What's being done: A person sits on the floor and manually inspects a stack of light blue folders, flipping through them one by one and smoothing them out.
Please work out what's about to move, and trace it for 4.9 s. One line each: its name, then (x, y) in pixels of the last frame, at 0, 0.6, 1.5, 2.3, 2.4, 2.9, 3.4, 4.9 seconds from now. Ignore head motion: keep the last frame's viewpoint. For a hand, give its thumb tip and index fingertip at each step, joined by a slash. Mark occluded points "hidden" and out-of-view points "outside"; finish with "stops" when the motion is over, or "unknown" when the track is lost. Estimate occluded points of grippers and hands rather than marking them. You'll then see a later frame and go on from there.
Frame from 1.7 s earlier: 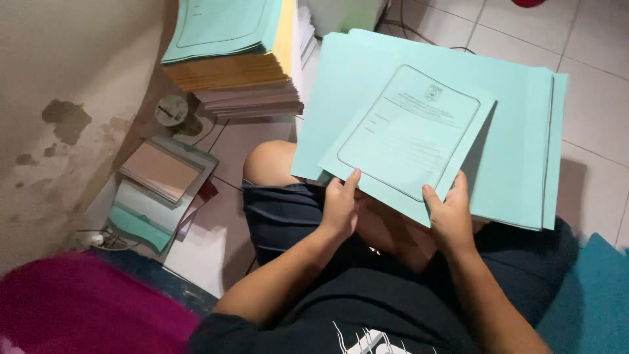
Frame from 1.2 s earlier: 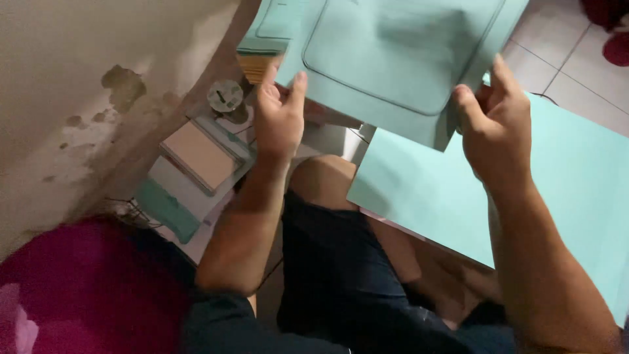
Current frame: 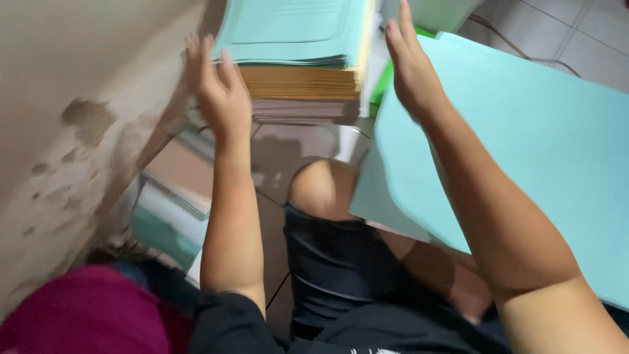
light blue printed folder: (521, 157) (521, 157) (520, 168) (495, 150) (473, 134) (453, 145) (440, 144) (435, 142)
left hand: (228, 59)/(215, 42) (584, 245)/(610, 247) (408, 186)/(369, 151) (369, 162)/(362, 164) (352, 156)/(339, 158) (514, 197)/(529, 172) (579, 194)/(592, 157) (579, 182)/(586, 140)
right hand: (394, 32)/(403, 7) (625, 268)/outside (609, 269)/outside (594, 253)/outside (580, 246)/outside (584, 244)/(593, 224) (571, 252)/(575, 217) (563, 262)/(581, 228)

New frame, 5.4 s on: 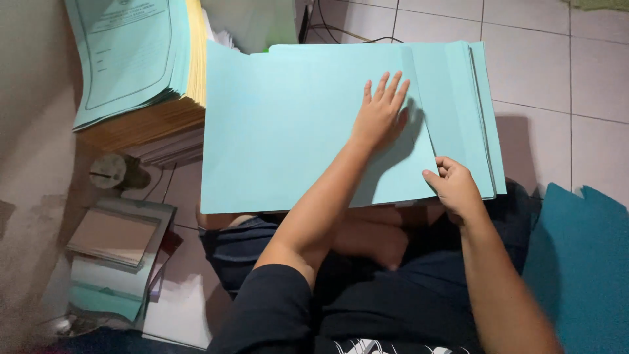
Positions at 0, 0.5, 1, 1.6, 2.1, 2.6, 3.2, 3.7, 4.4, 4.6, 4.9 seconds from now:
light blue printed folder: (316, 128) (377, 136) (337, 145) (348, 131) (353, 129) (357, 126) (361, 132) (359, 133) (355, 131) (356, 127) (351, 123)
left hand: (407, 116)/(406, 83) (388, 132)/(400, 131) (307, 154)/(289, 140) (365, 175)/(353, 145) (331, 103)/(308, 80) (335, 103)/(309, 78) (356, 175)/(339, 144) (323, 91)/(295, 75) (357, 204)/(366, 173) (351, 201)/(360, 178) (370, 199)/(368, 176)
right hand: (431, 172)/(432, 161) (467, 170)/(466, 163) (383, 193)/(388, 165) (385, 190)/(396, 158) (394, 175)/(405, 139) (367, 74)/(371, 49) (385, 157)/(399, 130) (386, 158)/(401, 130) (389, 155)/(402, 129) (448, 134)/(411, 131) (419, 179)/(405, 167)

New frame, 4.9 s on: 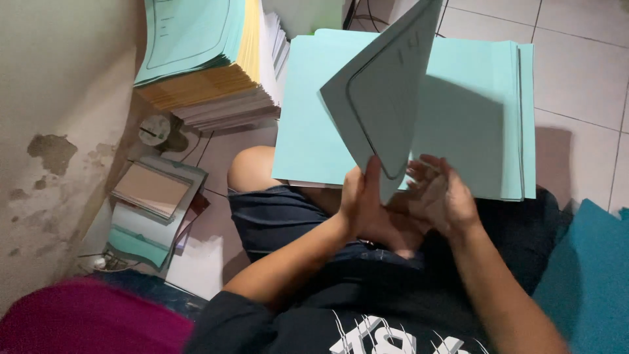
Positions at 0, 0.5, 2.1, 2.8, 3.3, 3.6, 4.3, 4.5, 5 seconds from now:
light blue printed folder: (383, 98) (365, 113) (196, 22) stops
light blue printed folder: (432, 118) (432, 118) (432, 118) (417, 102) (424, 92) (374, 86) (347, 100) stops
left hand: (392, 175)/(393, 154) (302, 169)/(295, 152) (136, 71)/(129, 53) (306, 147)/(279, 132) (281, 129)/(275, 127) (252, 139)/(243, 136) (445, 104)/(447, 75) (442, 100)/(439, 71) (441, 97)/(439, 69)
right hand: (443, 163)/(431, 152) (411, 165)/(421, 143) unknown

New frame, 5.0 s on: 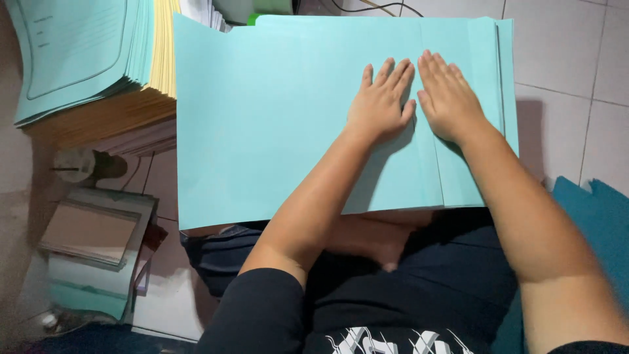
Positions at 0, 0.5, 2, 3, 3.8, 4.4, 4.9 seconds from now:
light blue printed folder: (305, 120) (303, 120) (332, 128) (420, 135) (338, 136) (335, 130) (343, 122)
left hand: (415, 102)/(410, 65) (428, 99)/(428, 68) (396, 192)/(411, 173) (403, 144)/(407, 140) (281, 155)/(273, 144) (332, 174)/(316, 144) (325, 91)/(308, 58)
right hand: (420, 93)/(419, 60) (427, 187)/(432, 156) (467, 164)/(469, 161) (490, 147)/(462, 137) (370, 179)/(381, 144) (376, 161)/(389, 128) (379, 122)/(390, 86)

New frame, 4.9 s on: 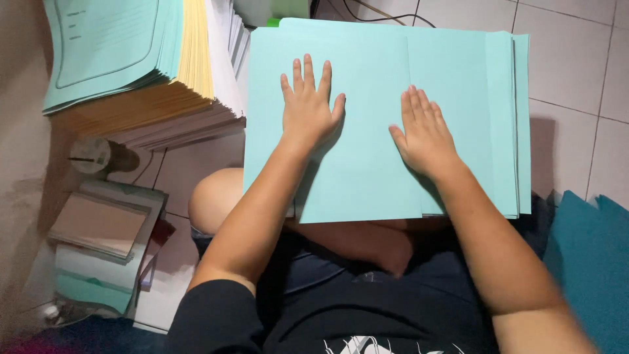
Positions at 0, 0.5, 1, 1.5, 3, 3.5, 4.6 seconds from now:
light blue printed folder: (359, 126) (362, 123) (362, 127) (430, 131) (124, 55) (124, 23) (124, 23)
left hand: (342, 95)/(327, 62) (342, 92)/(328, 59) (417, 215)/(435, 184) (386, 241)/(398, 185) (38, 85)/(38, 62) (108, 119)/(88, 92) (483, 142)/(525, 128)
right hand: (393, 127)/(405, 93) (403, 158)/(410, 123) (494, 161)/(480, 132) (437, 180)/(436, 160) (127, 1)/outside (250, 61)/(255, 22) (507, 176)/(516, 164)

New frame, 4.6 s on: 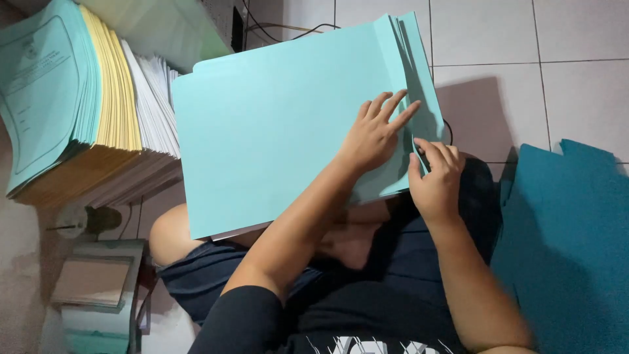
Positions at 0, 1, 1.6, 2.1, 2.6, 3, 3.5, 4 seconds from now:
light blue printed folder: (295, 133) (293, 132) (294, 138) (294, 131) (297, 133) (295, 129) (304, 126) (305, 125)
left hand: (389, 128)/(414, 106) (384, 116)/(378, 86) (385, 114)/(376, 83) (388, 114)/(378, 83) (386, 114)/(376, 81) (387, 115)/(377, 81) (377, 113)/(385, 100) (283, 159)/(286, 167)
right hand: (414, 154)/(416, 141) (397, 142)/(390, 110) (368, 53)/(364, 28) (412, 177)/(403, 144) (371, 48)/(376, 43) (412, 179)/(413, 150) (406, 156)/(410, 149) (298, 223)/(286, 207)

